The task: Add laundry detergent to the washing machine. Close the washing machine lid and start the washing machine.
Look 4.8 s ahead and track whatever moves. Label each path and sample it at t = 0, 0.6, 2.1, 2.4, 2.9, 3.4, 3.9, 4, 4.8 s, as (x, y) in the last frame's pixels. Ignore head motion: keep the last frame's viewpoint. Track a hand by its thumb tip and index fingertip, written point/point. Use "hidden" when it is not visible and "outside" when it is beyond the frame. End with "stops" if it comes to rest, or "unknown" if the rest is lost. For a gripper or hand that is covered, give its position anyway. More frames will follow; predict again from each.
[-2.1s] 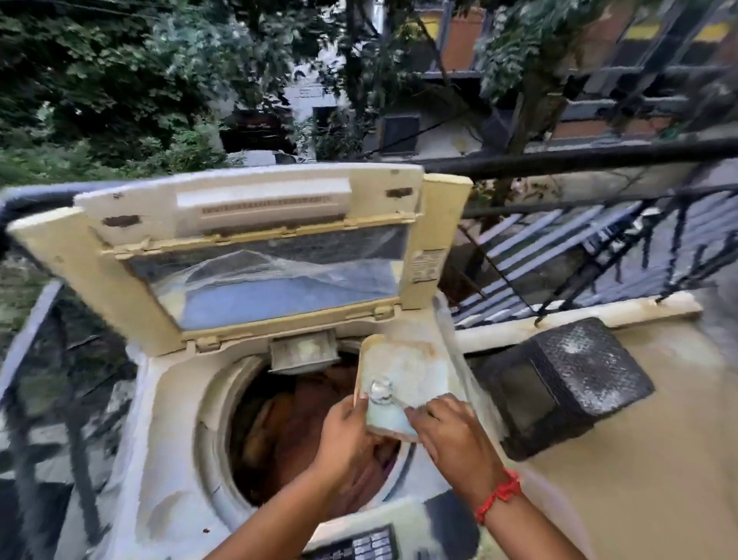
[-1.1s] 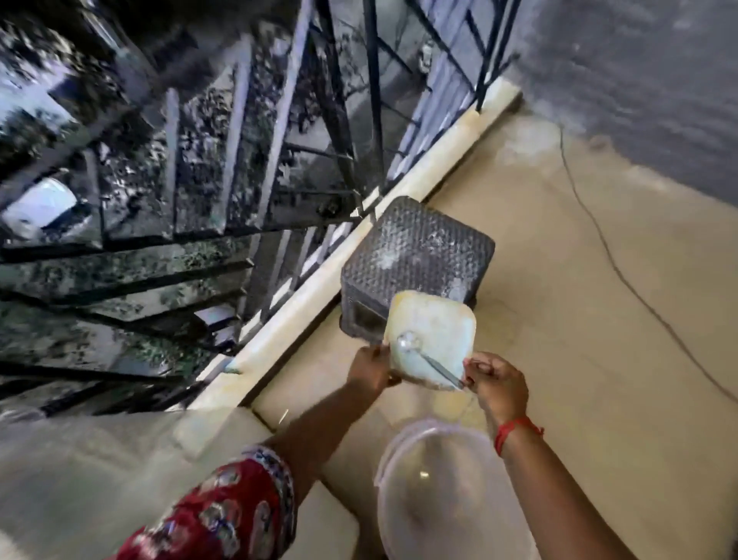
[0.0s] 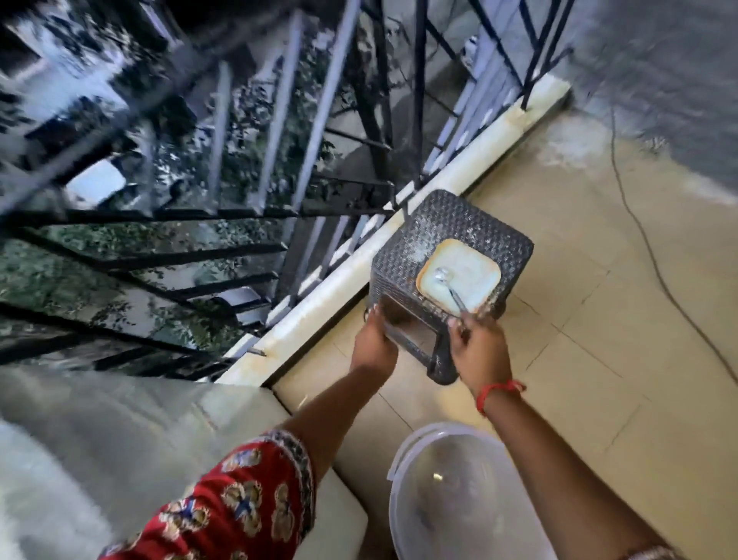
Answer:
left hand: (379, 338)/(380, 302) outside outside outside outside unknown
right hand: (454, 322)/(458, 321) outside outside outside outside unknown

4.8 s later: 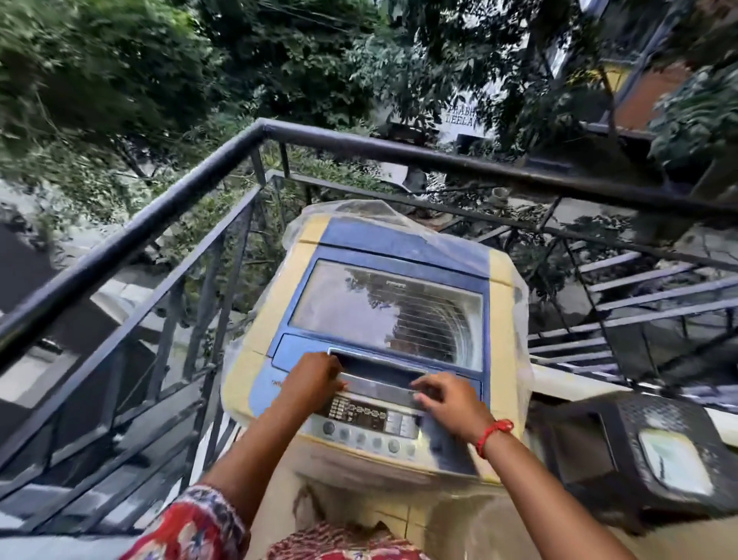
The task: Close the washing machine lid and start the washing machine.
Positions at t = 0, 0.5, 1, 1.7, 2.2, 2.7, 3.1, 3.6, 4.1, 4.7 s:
left hand: (344, 385)/(333, 379) (346, 391)/(338, 377) (342, 384)/(335, 373) (347, 384)/(338, 370) (347, 383)/(338, 369) (348, 384)/(338, 369) (347, 384)/(337, 369) (348, 383)/(337, 369) (352, 381)/(355, 368) (354, 350)/(365, 379)
right hand: (415, 397)/(412, 389) (454, 446)/(460, 424) (454, 448)/(459, 424) (430, 449)/(451, 428) (428, 452)/(452, 429) (428, 450)/(453, 427) (429, 451)/(454, 429) (429, 449)/(454, 428) (406, 384)/(387, 394) (400, 366)/(374, 380)

